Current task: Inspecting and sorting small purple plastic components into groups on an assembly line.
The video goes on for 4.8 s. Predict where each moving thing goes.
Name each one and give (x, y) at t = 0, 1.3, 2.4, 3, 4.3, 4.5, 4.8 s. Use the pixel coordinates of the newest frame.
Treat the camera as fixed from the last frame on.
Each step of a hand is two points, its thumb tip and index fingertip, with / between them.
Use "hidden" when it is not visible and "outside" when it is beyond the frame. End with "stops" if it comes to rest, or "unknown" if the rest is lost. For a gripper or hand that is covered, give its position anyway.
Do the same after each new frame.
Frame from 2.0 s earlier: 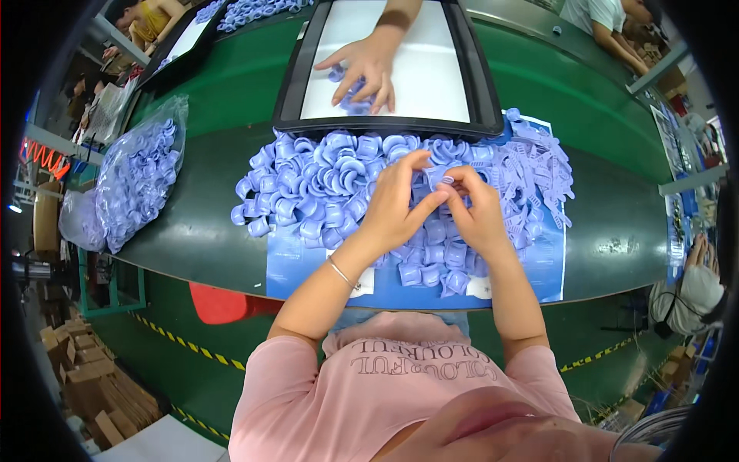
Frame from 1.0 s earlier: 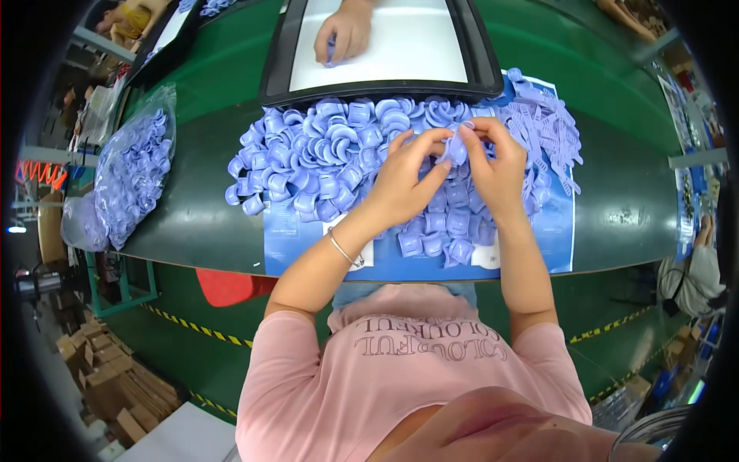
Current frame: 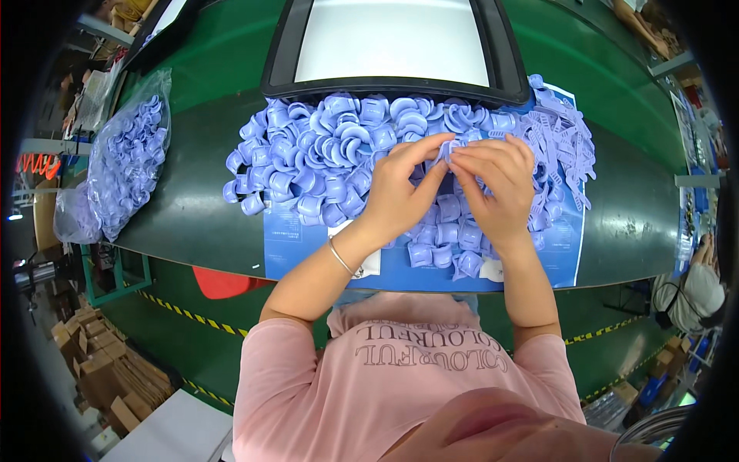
purple plastic shell with strap: (448, 151) (450, 155) (464, 160) (450, 168) stops
left hand: (445, 167)/(449, 136) (447, 166)/(451, 136) (448, 173)/(463, 167) (443, 160)/(450, 166) (443, 180)/(447, 142) (444, 177)/(443, 136) (448, 176)/(446, 145)
right hand: (459, 167)/(459, 160) (467, 160)/(462, 149) (474, 156)/(477, 145) (461, 170)/(463, 166) (462, 153)/(466, 151) stops

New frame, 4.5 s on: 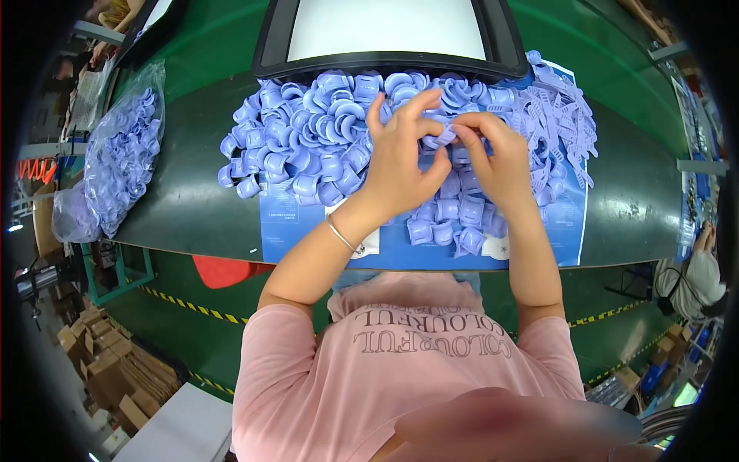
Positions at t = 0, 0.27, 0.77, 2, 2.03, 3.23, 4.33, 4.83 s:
left hand: (444, 150)/(442, 108) (448, 149)/(446, 117) (452, 146)/(438, 93) (430, 152)/(436, 140) (429, 150)/(435, 139) (436, 141)/(448, 118) (445, 145)/(447, 122) (442, 144)/(442, 125)
right hand: (461, 129)/(460, 126) (463, 132)/(463, 126) (463, 136)/(460, 132) (535, 128)/(543, 110) (530, 129)/(537, 110) (446, 156)/(451, 150) (460, 134)/(455, 157) (459, 134)/(456, 157)

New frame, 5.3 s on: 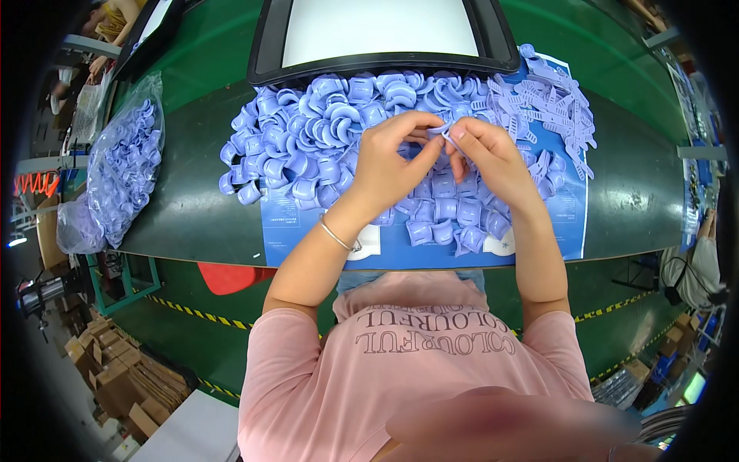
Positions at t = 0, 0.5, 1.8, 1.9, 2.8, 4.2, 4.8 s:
curved purple plastic shell: (439, 131) (439, 130) (457, 131) (458, 131) (442, 129) (441, 130) (450, 141)
slotted purple plastic strap: (447, 135) (443, 132) (463, 123) (464, 122) (450, 117) (448, 122) (454, 113)
left hand: (437, 141)/(437, 124) (438, 133)/(437, 131) (448, 146)/(455, 104) (448, 146)/(456, 105) (445, 143)/(444, 116) (446, 139)/(442, 109) (444, 140)/(447, 135)
right hand: (456, 129)/(451, 153) (450, 135)/(451, 136) (473, 122)/(477, 119) (475, 119)/(480, 117) (459, 130)/(461, 115) (465, 128)/(461, 114) (467, 127)/(464, 115)

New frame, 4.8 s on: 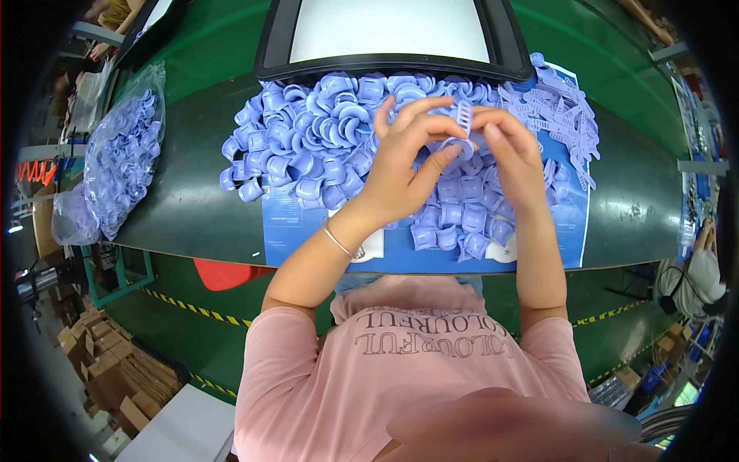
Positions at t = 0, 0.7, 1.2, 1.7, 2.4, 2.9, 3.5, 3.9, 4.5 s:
curved purple plastic shell: (458, 147) (454, 146) (460, 148) (460, 148) (458, 137) (459, 143) (456, 144) (454, 140) (448, 131)
slotted purple plastic strap: (464, 119) (456, 139) (463, 141) (462, 140) (461, 133) (461, 140) (458, 141) (455, 136) (449, 127)
left hand: (453, 146)/(457, 141) (447, 140)/(438, 103) (454, 158)/(453, 105) (447, 158)/(450, 96) (449, 157)/(465, 106) (456, 156)/(474, 116) (451, 152)/(459, 102) (449, 149)/(426, 75) (441, 129)/(407, 70)
right hand: (476, 133)/(474, 122) (461, 150)/(467, 144) (466, 137)/(478, 133) (465, 135)/(473, 133) (466, 132)/(469, 133) (465, 138)/(472, 134) (465, 142)/(464, 134) (462, 142)/(459, 131) (455, 150)/(460, 107)

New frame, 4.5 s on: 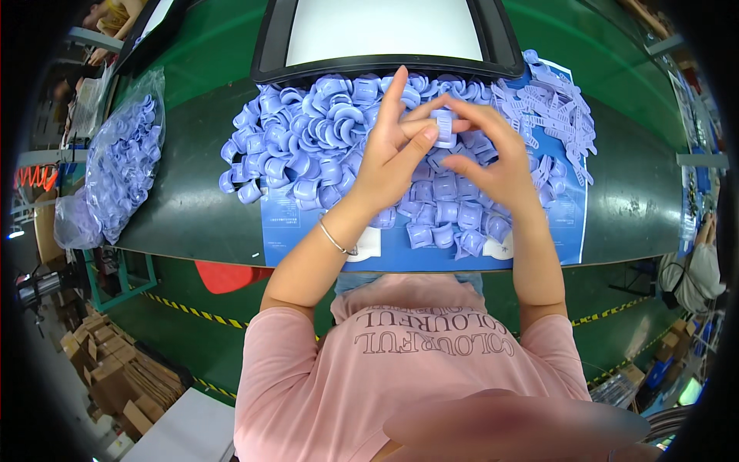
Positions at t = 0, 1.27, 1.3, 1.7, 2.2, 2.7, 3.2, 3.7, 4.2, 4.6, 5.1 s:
curved purple plastic shell: (442, 129) hidden hidden (479, 46) stops
slotted purple plastic strap: (443, 125) hidden hidden (486, 41) stops
curved purple plastic shell: hidden (444, 146) (446, 145) (437, 129) (425, 129) (431, 128) (429, 120) (431, 124) (444, 126) (445, 130) (444, 134)
slotted purple plastic strap: hidden hidden hidden (495, 106) (510, 108) (492, 107) (516, 107) (500, 118) (452, 141) stops
left hand: (435, 127)/(401, 70) (444, 162)/(442, 148) (445, 161)/(442, 146) (439, 135)/(434, 115) (440, 135)/(438, 115) (441, 139)/(429, 111) (431, 123)/(432, 101) (427, 123)/(429, 99) (442, 140)/(438, 120) (444, 143)/(441, 127) (442, 148)/(442, 128)
right hand: (449, 148)/(453, 105) (505, 124)/(511, 111) (504, 124)/(510, 110) (501, 111)/(500, 96) (497, 117)/(502, 90) (497, 120)/(494, 102) (507, 114)/(510, 93) (503, 109)/(500, 101) (458, 140)/(452, 116) (462, 136)/(459, 110) (458, 140)/(451, 110)

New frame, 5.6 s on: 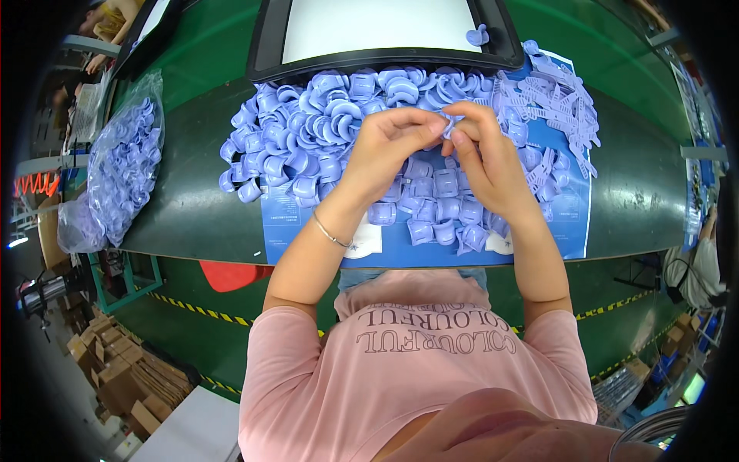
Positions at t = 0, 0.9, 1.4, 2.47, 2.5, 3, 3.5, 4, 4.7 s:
curved purple plastic shell: (447, 122) (445, 128) (440, 139) (458, 121) (459, 125) (447, 118) (456, 132) (458, 137) (451, 121)
slotted purple plastic strap: (450, 128) hidden hidden (461, 114) (462, 120) (454, 125) (471, 125) (464, 125) (463, 113)
left hand: (433, 127)/(442, 123) (440, 135)/(439, 127) (433, 130)/(430, 125) (457, 140)/(452, 104) (459, 143)/(459, 108) (445, 124)/(450, 103) (451, 154)/(458, 109) (455, 151)/(456, 119) (446, 138)/(448, 112)
right hand: (456, 135)/(450, 109) (448, 135)/(445, 113) (447, 138)/(448, 121) (466, 142)/(467, 137) (465, 142)/(467, 137) (460, 135)/(461, 129) (477, 119)/(479, 112) (470, 113)/(473, 107) (455, 128)/(466, 105)

